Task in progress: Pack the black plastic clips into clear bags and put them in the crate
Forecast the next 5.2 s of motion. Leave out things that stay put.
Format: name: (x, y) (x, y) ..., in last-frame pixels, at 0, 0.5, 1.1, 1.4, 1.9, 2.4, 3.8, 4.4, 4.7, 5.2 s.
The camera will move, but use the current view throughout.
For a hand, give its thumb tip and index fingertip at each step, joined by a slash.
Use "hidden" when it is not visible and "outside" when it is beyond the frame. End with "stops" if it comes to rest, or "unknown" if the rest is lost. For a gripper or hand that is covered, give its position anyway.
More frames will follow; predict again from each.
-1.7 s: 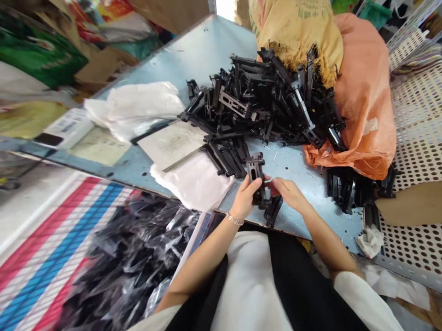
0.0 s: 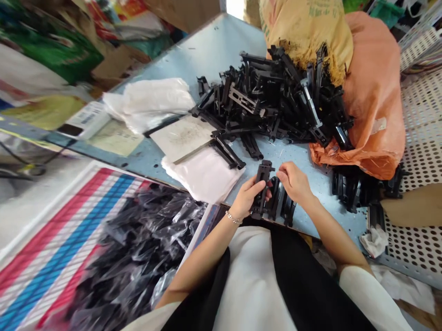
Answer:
black plastic clip pair: (261, 187) (258, 187) (273, 187) stops
black plastic clip pair: (251, 145) (251, 145) (258, 152) (262, 186) (252, 187) hidden (263, 182) stops
black plastic clip pair: (227, 152) (227, 152) (227, 152) (227, 152) (227, 152) (223, 149) (255, 184) (249, 179) (243, 184) (225, 193)
left hand: (267, 182)/(269, 184) (261, 178)/(259, 173) (255, 174)/(255, 167) (265, 178)/(269, 176) (250, 177)/(259, 181) (257, 182)/(257, 180) (257, 179)/(256, 179) (225, 185)/(222, 187) (218, 179)/(214, 183) (204, 183)/(217, 169)
right hand: (275, 172)/(276, 177) (260, 206)/(265, 212) (261, 159)/(260, 161) (275, 174)/(275, 175) (251, 210)/(259, 209) (231, 159)/(236, 156) (288, 190)/(291, 178) (261, 191)/(259, 188) (248, 197)/(246, 203) (238, 202)/(231, 208)

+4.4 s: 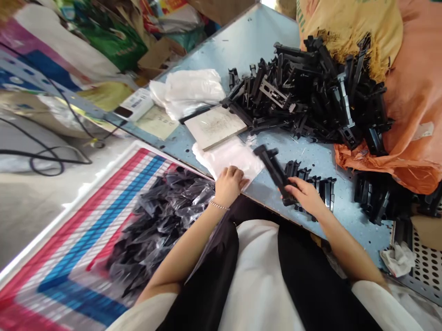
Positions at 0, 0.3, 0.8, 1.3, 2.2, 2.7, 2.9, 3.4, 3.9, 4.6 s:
black plastic clip pair: (291, 171) (291, 171) (291, 171) (291, 171) (276, 166) (253, 187) (252, 184) (244, 185) (246, 200) (273, 193)
black plastic clip pair: (275, 174) (269, 177) (249, 184) (208, 196) hidden hidden hidden hidden hidden hidden
clear plastic bag: (236, 169) (242, 174) (238, 172) (207, 187) hidden hidden hidden hidden hidden hidden
clear plastic bag: hidden hidden hidden hidden (241, 172) (239, 171) (239, 170) (238, 176) (221, 177) (268, 163)
left hand: (247, 177)/(245, 178) (241, 170)/(238, 174) (230, 172)/(243, 160) (222, 219)/(228, 204) (238, 170)/(235, 174) (228, 169)/(238, 162) (236, 182)/(249, 170) (230, 202)/(242, 190) (206, 183)/(213, 168) (252, 184)/(258, 165)
right hand: (284, 187)/(281, 184) (271, 192)/(268, 197) (259, 194)/(252, 199) (233, 214)/(226, 212) (285, 176)/(281, 176) (260, 196)/(256, 198) (255, 190)/(250, 194) (250, 196)/(245, 203) (255, 205)/(251, 212) (276, 201)/(276, 206)

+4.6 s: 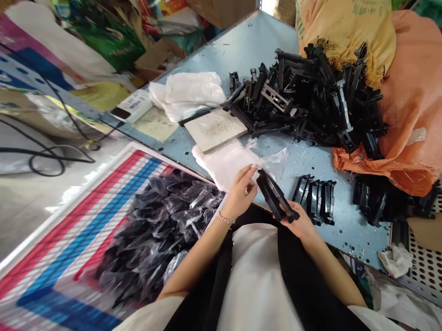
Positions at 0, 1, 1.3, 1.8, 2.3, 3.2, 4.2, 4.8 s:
black plastic clip pair: (316, 200) (316, 200) (316, 200) (316, 200) (316, 200) (308, 207) (257, 186) (253, 182)
black plastic clip pair: (302, 191) (292, 197) (280, 175) (254, 190) (249, 184) (132, 226) hidden hidden
black plastic clip pair: (276, 196) (140, 215) hidden hidden hidden hidden hidden hidden
clear plastic bag: (269, 165) (141, 215) hidden hidden hidden hidden hidden hidden
clear plastic bag: hidden hidden (246, 172) (239, 178) (249, 176) (135, 224) hidden hidden
clear plastic bag: hidden hidden hidden hidden hidden hidden (237, 178) (254, 174)
left hand: (254, 186)/(260, 167) (156, 211)/(154, 215) (245, 175)/(245, 179) (233, 169)/(238, 169) (254, 211)/(267, 194) (161, 206)/(164, 205) (236, 169)/(235, 172) (251, 208)/(267, 195)
right hand: (278, 204)/(277, 209) (302, 184)/(293, 182) (288, 184)/(285, 182) (264, 204)/(262, 202) (259, 195)/(259, 201) (316, 191)/(303, 191) (263, 200)/(260, 202) (264, 192)/(265, 196)

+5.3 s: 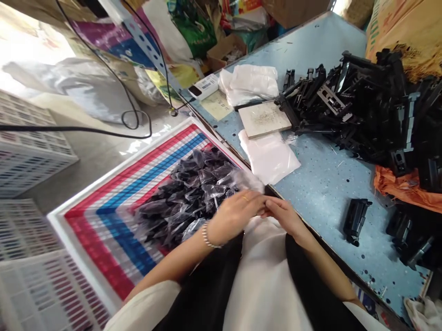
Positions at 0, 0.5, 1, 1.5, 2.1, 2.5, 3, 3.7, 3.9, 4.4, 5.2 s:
black plastic clip pair: (356, 221) (356, 221) (346, 207) (294, 185) (299, 177) (297, 187) (264, 188) hidden hidden hidden hidden
clear plastic bag: hidden hidden (280, 168) (273, 171) (283, 167) (282, 166) (261, 181) hidden hidden hidden hidden
right hand: (267, 203)/(260, 202) (342, 207)/(333, 197) (352, 214)/(350, 210) (294, 195)/(290, 197) (293, 187)/(287, 188) (294, 196)/(286, 199) (282, 208)/(276, 199) (318, 138)/(314, 130) (323, 126)/(319, 127) (333, 151)/(329, 144) (345, 189)/(336, 192)

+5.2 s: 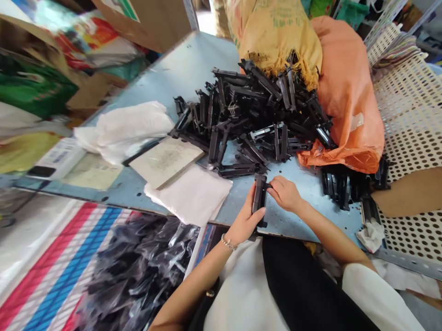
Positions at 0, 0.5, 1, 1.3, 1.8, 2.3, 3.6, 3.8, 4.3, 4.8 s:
black plastic clip pair: (260, 199) (268, 198) (287, 221) stops
black plastic clip pair: hidden (281, 169) (272, 175) (268, 197) (266, 197) (275, 219) stops
black plastic clip pair: hidden hidden hidden hidden (274, 156) (275, 157) (262, 210) (258, 209) stops
black plastic clip pair: hidden hidden hidden hidden hidden (241, 173) (241, 173) (237, 173) (253, 212) (246, 194)
left hand: (264, 207)/(257, 182) (269, 197)/(271, 194) (278, 192)/(267, 176) (274, 194)/(273, 190) (269, 190)/(269, 189) (270, 194)/(269, 185) (260, 194)/(256, 185) (245, 185)/(244, 176) (260, 201)/(260, 196) (248, 188)/(242, 179)
right hand: (265, 188)/(267, 191) (272, 213)/(277, 219) (271, 183)/(278, 181) (282, 186)/(282, 184) (260, 227)/(268, 222) (281, 159)/(284, 159) (249, 174)/(248, 166) (248, 178)/(247, 166) (256, 190)/(259, 183) (242, 224)/(250, 219)

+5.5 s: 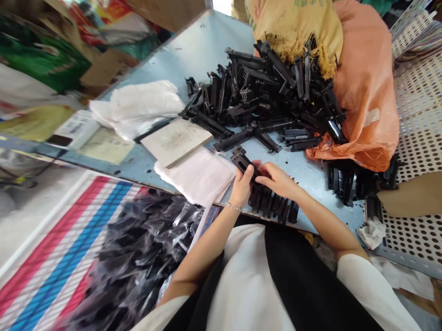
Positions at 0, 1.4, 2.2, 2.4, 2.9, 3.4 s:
black plastic clip pair: (257, 198) (257, 198) (257, 198) (257, 198) (257, 198) (259, 185)
black plastic clip pair: (246, 165) (240, 197) (233, 187) (228, 193) (211, 191) hidden
right hand: (259, 172)/(260, 173) (270, 186)/(263, 178) (241, 201)/(238, 205) (236, 203)/(231, 208) (223, 203)/(224, 209) (259, 171)/(249, 175)

